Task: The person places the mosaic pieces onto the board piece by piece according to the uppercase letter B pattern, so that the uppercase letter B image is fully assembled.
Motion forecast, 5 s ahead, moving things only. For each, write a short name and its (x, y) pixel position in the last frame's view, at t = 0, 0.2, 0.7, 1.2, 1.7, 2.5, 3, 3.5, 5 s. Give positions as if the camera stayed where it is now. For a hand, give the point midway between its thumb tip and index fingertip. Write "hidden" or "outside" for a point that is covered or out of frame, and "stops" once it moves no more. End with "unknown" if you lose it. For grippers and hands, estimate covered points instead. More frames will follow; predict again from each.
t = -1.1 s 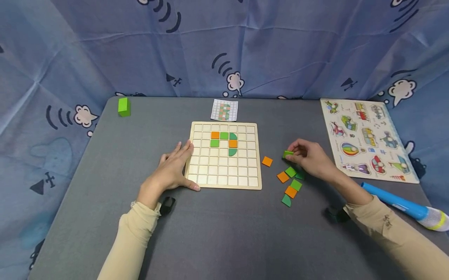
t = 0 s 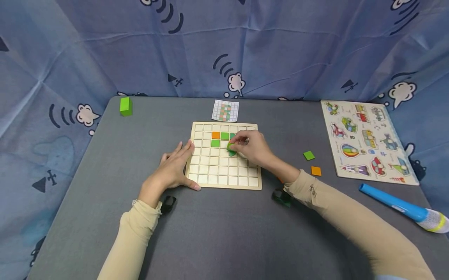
light green square tile: (230, 146) (225, 149) (224, 153) stops
orange square tile: (316, 171) (316, 171) (316, 171) (316, 171) (316, 171) (316, 171) (316, 170) (283, 149) (216, 150)
right hand: (237, 147) (233, 147) (230, 150) (242, 148) (278, 148) (312, 157) (314, 165) (289, 149) (224, 148)

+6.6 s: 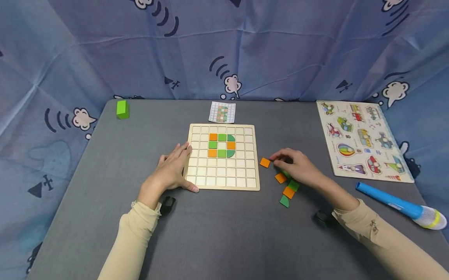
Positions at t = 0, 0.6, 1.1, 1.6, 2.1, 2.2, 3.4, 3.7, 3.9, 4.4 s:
light green square tile: hidden (290, 175) (291, 178) (282, 173) (236, 164) (232, 163) (212, 162) stops
right hand: (279, 161) (292, 174) (294, 179) (286, 173) (243, 162) (239, 161) (221, 159) (222, 159) stops

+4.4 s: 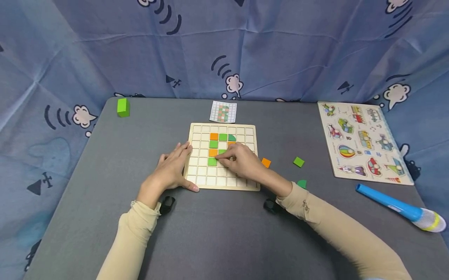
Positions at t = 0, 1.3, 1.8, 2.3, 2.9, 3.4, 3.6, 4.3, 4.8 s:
orange square tile: (266, 163) (265, 161) (252, 157) (234, 162) (221, 162) stops
right hand: (226, 159) (271, 161) (261, 156) (243, 162) (230, 162) (231, 161) (230, 160) (246, 160) (274, 164)

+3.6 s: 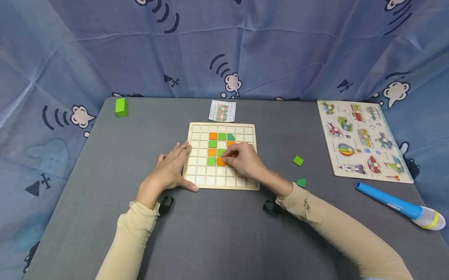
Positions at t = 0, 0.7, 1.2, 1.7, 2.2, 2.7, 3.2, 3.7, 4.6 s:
dark green quarter-circle tile: (302, 183) (302, 183) (302, 182) (303, 182) (304, 182) (279, 166) (245, 161) (231, 162) (231, 163)
right hand: (230, 159) (246, 159) (273, 163) (295, 174) (304, 182) (282, 166) (252, 160) (238, 159) (250, 160)

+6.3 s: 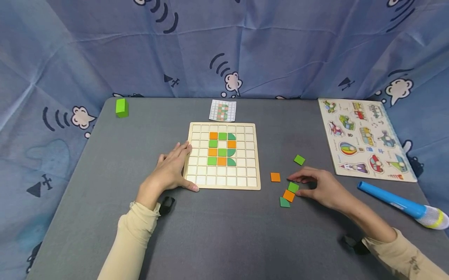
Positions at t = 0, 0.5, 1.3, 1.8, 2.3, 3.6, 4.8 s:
light green square tile: (293, 187) (289, 178) (251, 173) (235, 171) (231, 171) stops
dark green quarter-circle tile: (284, 203) (284, 203) (284, 203) (284, 203) (284, 203) (284, 203) (273, 195)
right hand: (299, 187) (294, 179) (260, 175) (244, 171) (241, 170) (275, 178) (278, 196)

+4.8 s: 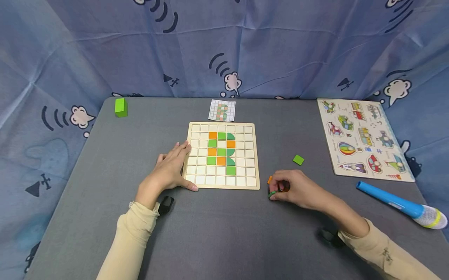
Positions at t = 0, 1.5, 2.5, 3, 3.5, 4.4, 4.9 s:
dark green quarter-circle tile: (272, 194) (230, 181) stops
orange square tile: (288, 194) (288, 194) (288, 194) (288, 194) (290, 192) (251, 171) (228, 172)
right hand: (277, 196) (239, 178) (270, 172) (284, 179) (295, 191) (261, 169) (238, 172)

